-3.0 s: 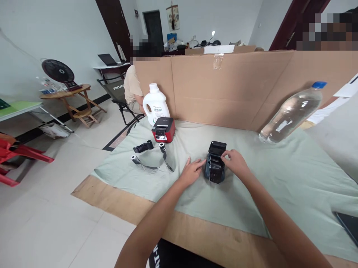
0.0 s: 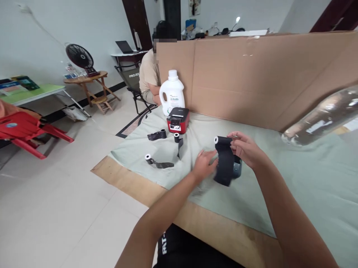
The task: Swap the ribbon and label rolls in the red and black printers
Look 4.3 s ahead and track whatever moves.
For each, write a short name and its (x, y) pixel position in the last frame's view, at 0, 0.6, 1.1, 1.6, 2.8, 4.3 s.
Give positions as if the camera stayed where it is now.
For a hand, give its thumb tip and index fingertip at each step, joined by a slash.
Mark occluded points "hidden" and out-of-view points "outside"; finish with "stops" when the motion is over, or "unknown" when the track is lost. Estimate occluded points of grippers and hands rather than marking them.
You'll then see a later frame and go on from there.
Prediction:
black label printer: (237, 167) (237, 167) (237, 167) (235, 160) (232, 163) (319, 182)
roll with wide matte black strip: (224, 151) (230, 158) (228, 158) (231, 167) (227, 179) hidden
left hand: (218, 159)/(220, 150) (220, 168)/(232, 163) (223, 170)/(233, 168) (224, 176)/(234, 175) (220, 179)/(234, 177) (241, 213)/(249, 196)
right hand: (229, 145)/(229, 139) (239, 158)/(232, 154) (238, 158)/(231, 153) (243, 145)/(239, 143) (228, 157)/(235, 151) (309, 173)/(324, 167)

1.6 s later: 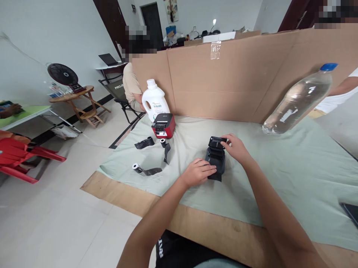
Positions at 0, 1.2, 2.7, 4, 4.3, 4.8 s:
black label printer: (216, 156) (214, 160) (293, 166) stops
red and black label printer: (163, 126) (163, 126) (163, 126) (164, 125) (181, 124) (213, 147)
roll with wide matte black strip: (216, 164) (214, 175) hidden (306, 176) stops
left hand: (208, 173)/(217, 171) (205, 177)/(217, 173) (225, 206)/(232, 189) (155, 125)/(158, 126) (171, 127)/(173, 122) (201, 151)/(200, 141)
right hand: (222, 142)/(219, 140) (211, 155)/(217, 148) (284, 159)/(297, 151) unknown

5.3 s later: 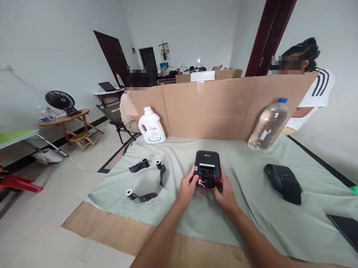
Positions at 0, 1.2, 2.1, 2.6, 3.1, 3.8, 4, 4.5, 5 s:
red and black label printer: (208, 169) (208, 168) (208, 166) (206, 167) (206, 161) stops
roll with crumpled black ribbon: (140, 165) (140, 165) (140, 165) (140, 165) (140, 165) (140, 165) (140, 165) (141, 165) (159, 166)
roll with long curved black ribbon: (207, 177) (207, 177) (207, 177) (202, 165) (133, 165) (139, 178) stops
left hand: (197, 175)/(195, 164) (197, 177)/(199, 167) (197, 181)/(201, 172) (196, 181)/(200, 171) (201, 182)/(201, 171) (201, 183)/(201, 171) (202, 185)/(202, 172) (200, 184)/(202, 172) (198, 181)/(201, 172)
right hand: (212, 183)/(220, 168) (221, 184)/(216, 166) (212, 161)/(208, 162) (207, 164)/(207, 161) (133, 161)/(128, 157) (156, 165)/(157, 161) (154, 164)/(153, 161) (146, 163)/(143, 161) (156, 157)/(154, 154)

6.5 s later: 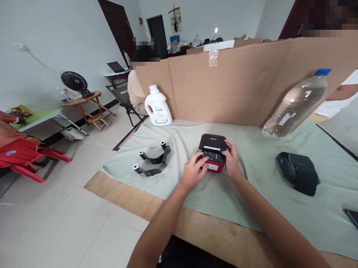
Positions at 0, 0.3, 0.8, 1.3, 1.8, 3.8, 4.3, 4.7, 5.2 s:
black label printer: (295, 171) (295, 171) (295, 171) (295, 171) (295, 171) (286, 165) (208, 157) (210, 162) (210, 161)
red and black label printer: (213, 152) (212, 153) (213, 152) (212, 153) (213, 154) (163, 129) stops
roll with wide matte black strip: (307, 181) (307, 181) (307, 181) (307, 181) (307, 181) hidden (211, 169) (211, 173) (211, 169)
left hand: (204, 163)/(208, 156) (201, 146)/(201, 140) (202, 146)/(203, 141) (203, 147)/(204, 141) (200, 153)/(202, 145) (200, 159)/(204, 152) (198, 162)/(201, 149) (198, 164)/(205, 154) (196, 163)/(205, 154)

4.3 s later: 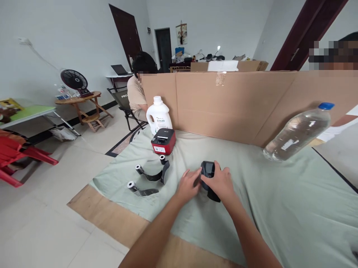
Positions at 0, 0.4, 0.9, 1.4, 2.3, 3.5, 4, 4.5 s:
black label printer: (209, 177) (210, 182) (211, 182) (214, 183) (213, 177) (214, 172) stops
roll with wide matte black strip: (213, 194) (213, 198) (212, 194) (214, 193) (214, 191) (154, 164) (163, 167) (170, 170)
right hand: (202, 173)/(215, 162) (202, 177)/(216, 168) (220, 176)/(216, 167) (227, 175)/(225, 170) (217, 173)/(214, 172) (150, 157)/(149, 151) (160, 164)/(160, 160) (166, 164)/(170, 159)

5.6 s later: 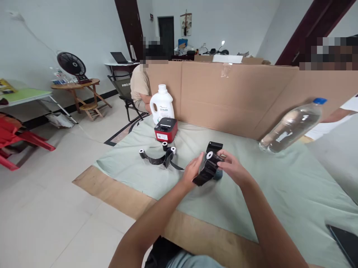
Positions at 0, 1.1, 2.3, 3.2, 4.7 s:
black label printer: (215, 159) (215, 159) (211, 168) stops
roll with wrinkled glossy black ribbon: (209, 164) (213, 162) (214, 178) (213, 177) (214, 174)

